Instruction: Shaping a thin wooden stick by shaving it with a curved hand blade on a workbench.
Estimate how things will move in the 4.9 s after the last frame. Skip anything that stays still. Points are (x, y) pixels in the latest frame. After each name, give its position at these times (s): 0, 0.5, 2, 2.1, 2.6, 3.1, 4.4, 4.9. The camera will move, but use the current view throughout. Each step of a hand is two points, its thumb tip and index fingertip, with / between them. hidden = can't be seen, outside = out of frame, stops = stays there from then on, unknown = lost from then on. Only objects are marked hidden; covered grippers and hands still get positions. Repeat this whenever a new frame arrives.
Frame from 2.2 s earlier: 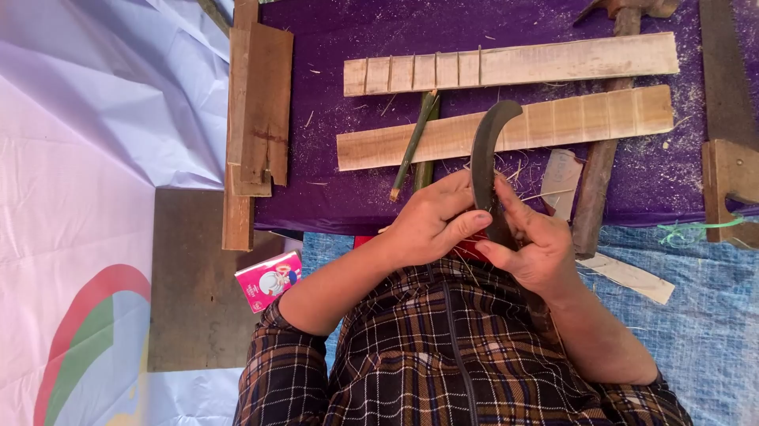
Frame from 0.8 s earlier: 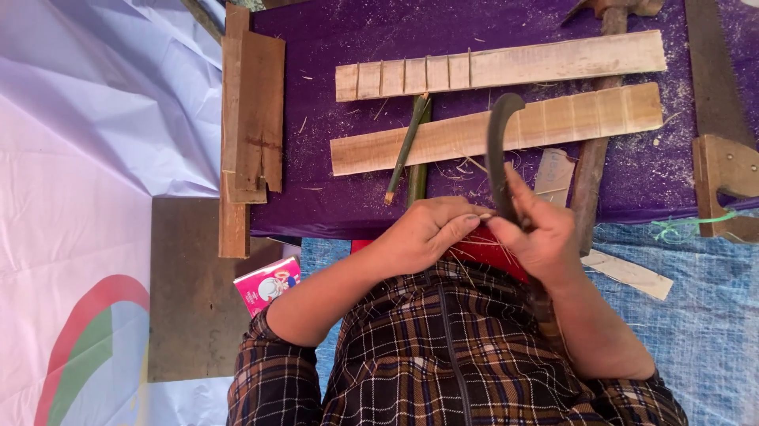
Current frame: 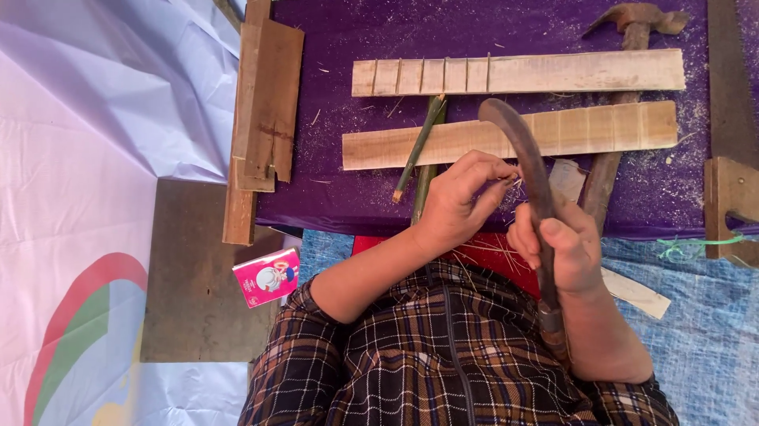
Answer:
curved sickle blade with wooden handle: (543, 213) (524, 216) (520, 225) (520, 226) (510, 219) (519, 221) (540, 211) (492, 241)
thin bamboo stick: (515, 179) (499, 177) (497, 179) (494, 177) (495, 176) (495, 174) (458, 167) (510, 174)
left hand: (507, 181)/(512, 171) (497, 176)/(499, 170) (487, 183)/(488, 181) (482, 181)/(488, 178) (560, 94)/(568, 88) (497, 176)/(494, 169) (439, 155)/(441, 155) (477, 199)/(473, 187)
right hand: (546, 219)/(520, 210) (525, 213)/(495, 185) (512, 230)/(505, 174) (510, 229)/(504, 174) (502, 223)/(488, 173) (514, 220)/(494, 176) (534, 206)/(518, 170) (483, 284)/(501, 191)

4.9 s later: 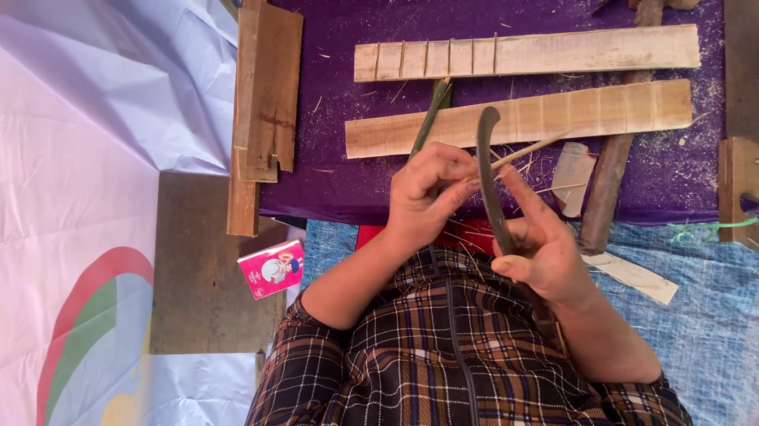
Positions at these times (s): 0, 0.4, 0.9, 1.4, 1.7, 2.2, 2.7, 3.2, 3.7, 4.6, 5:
curved sickle blade with wooden handle: (498, 225) (501, 222) (485, 226) (506, 219) (568, 207) (524, 211) (517, 210) (516, 210) (515, 211) (507, 210) (496, 205)
thin bamboo stick: (516, 155) (523, 166) (511, 163) (523, 179) (461, 173) (476, 179) (489, 177) (489, 175) (487, 177) (484, 176) (452, 155)
left hand: (482, 182)/(478, 170) (480, 196)/(477, 186) (466, 186)/(464, 185) (465, 204)/(461, 198) (394, 197)/(394, 193) (481, 183)/(472, 173) (490, 177)/(486, 171) (491, 178)/(486, 172) (487, 177)/(490, 172) (481, 175)/(484, 172) (439, 162)/(442, 157)
right hand: (489, 269)/(507, 174) (489, 260)/(509, 170) (475, 268)/(496, 174) (490, 256)/(523, 161) (558, 206)/(589, 137) (524, 234)/(503, 174) (518, 222)/(492, 168) (518, 222)/(488, 179) (515, 225)/(492, 176) (502, 228)/(487, 175) (494, 217)/(484, 168)

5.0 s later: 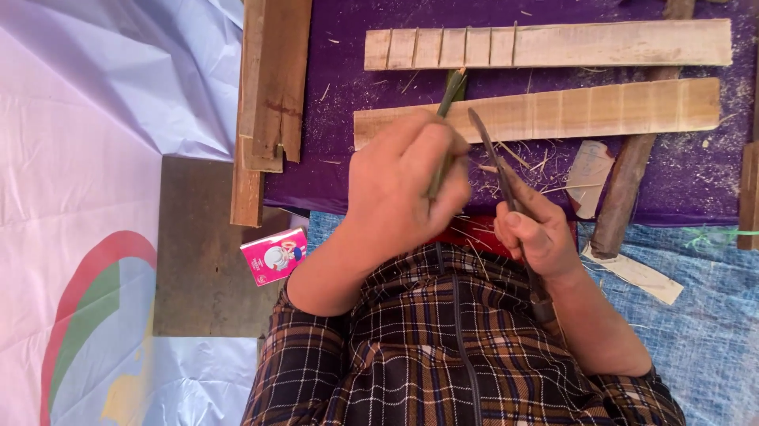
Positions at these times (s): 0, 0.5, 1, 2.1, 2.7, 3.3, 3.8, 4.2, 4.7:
curved sickle blade with wooden handle: (511, 204) (503, 205) (525, 207) (476, 233) (509, 215) (476, 225) (477, 226) (508, 213) (470, 227)
thin bamboo stick: (472, 151) (493, 160) (416, 194) (537, 192) (481, 175) (527, 169) (498, 192) (449, 181) (488, 187)
long bamboo splinter: hidden hidden (536, 108) (510, 102) stops
left hand: (458, 158)/(461, 154) (489, 181)/(481, 160) (366, 219)/(361, 204) (466, 214)/(487, 216) (423, 205)/(433, 224) (471, 190)/(472, 215) (434, 211)/(454, 218) (401, 202)/(424, 198) (422, 210)/(445, 199)
right hand: (508, 217)/(501, 165) (494, 206)/(500, 154) (516, 200)/(531, 143) (480, 260)/(465, 193) (503, 241)/(486, 165) (476, 254)/(472, 166) (480, 256)/(472, 177) (500, 236)/(497, 154) (470, 257)/(464, 172)

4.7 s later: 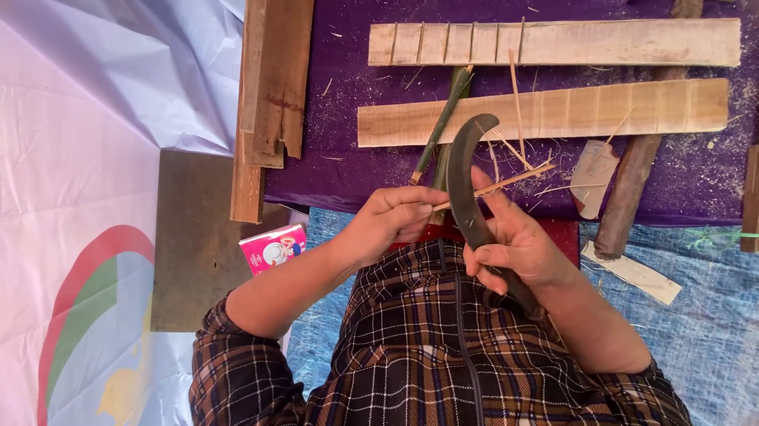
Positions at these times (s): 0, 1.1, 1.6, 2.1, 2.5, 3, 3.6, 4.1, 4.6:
curved sickle blade with wooden handle: (473, 227) (467, 220) (454, 218) (459, 218) (449, 206) (471, 207) (603, 215) (568, 203) (526, 207)
thin bamboo stick: (492, 187) (534, 302) (529, 279) (533, 268) (525, 259) (541, 254) (453, 166) (494, 188) (520, 158)
long bamboo splinter: (517, 104) (517, 104) (487, 163) hidden hidden hidden hidden hidden hidden
left hand: (425, 210)/(448, 199) (488, 289)/(495, 294) (483, 277)/(489, 279) (484, 269)/(488, 276) (485, 263)/(491, 269) (503, 261)/(504, 268) (404, 206)/(413, 203) (441, 206)/(443, 213) (505, 171)/(515, 159)
right hand: (473, 257)/(467, 171) (500, 170)/(511, 149) (523, 184)/(536, 193) unknown

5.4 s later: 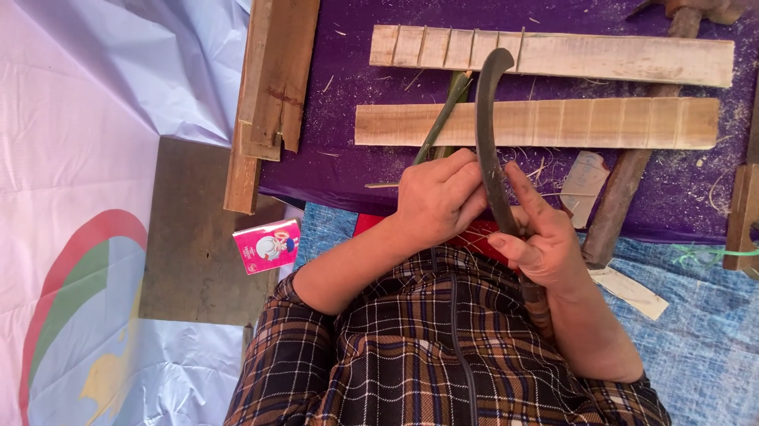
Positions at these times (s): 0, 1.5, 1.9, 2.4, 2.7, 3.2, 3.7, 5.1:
curved sickle blade with wooden handle: (502, 213) (582, 191) (529, 211) (506, 207) (622, 179) (558, 218) (513, 213) (581, 210)
thin bamboo stick: (433, 181) (437, 207) (456, 186) (447, 194) (451, 262) (518, 181) (444, 214) (576, 173)
left hand: (490, 180)/(489, 181) (482, 169)/(483, 173) (519, 177)/(514, 175) (514, 189)/(495, 194) (510, 252)/(484, 276) (524, 179)/(532, 179) (505, 199)/(514, 205) (497, 176)/(505, 184)
right hand: (487, 243)/(508, 172) (576, 197)/(607, 127) (517, 261)/(557, 173) (495, 253)/(522, 187) (620, 183)/(607, 149) (544, 282)/(580, 180) (503, 255)/(531, 195) (585, 237)/(583, 159)

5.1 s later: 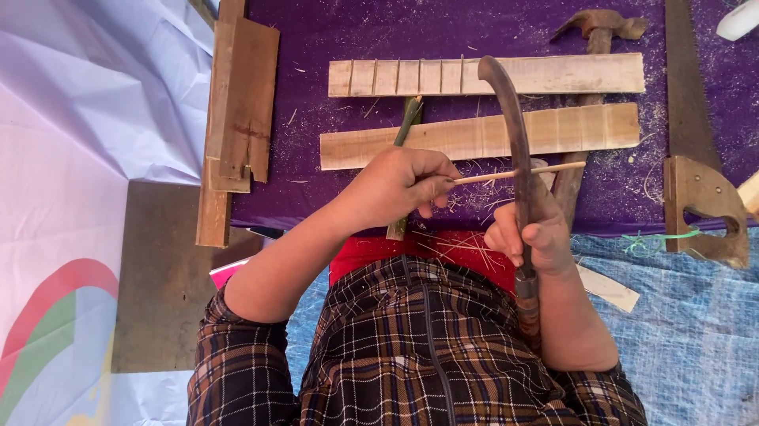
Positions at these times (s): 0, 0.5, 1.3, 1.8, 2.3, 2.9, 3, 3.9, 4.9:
curved sickle blade with wooden handle: (524, 207) (507, 204) outside outside outside outside outside (754, 270) (545, 218)
thin bamboo stick: (512, 174) (521, 173) (622, 115) (620, 120) (613, 122) (616, 125) (616, 124) (620, 128) (596, 149)
left hand: (446, 183)/(455, 190) (487, 176)/(495, 167) (613, 90)/(608, 95) (612, 97)/(617, 102) (612, 92)/(612, 100) (612, 93)/(612, 103) (616, 89)/(609, 102) (631, 91)/(623, 96) (555, 145)/(547, 150)
right hand: (530, 231)/(519, 162) (510, 224)/(506, 159) outside outside outside/(745, 223) outside/(741, 219) outside/(740, 220) outside/(735, 224) (532, 244)/(579, 174)

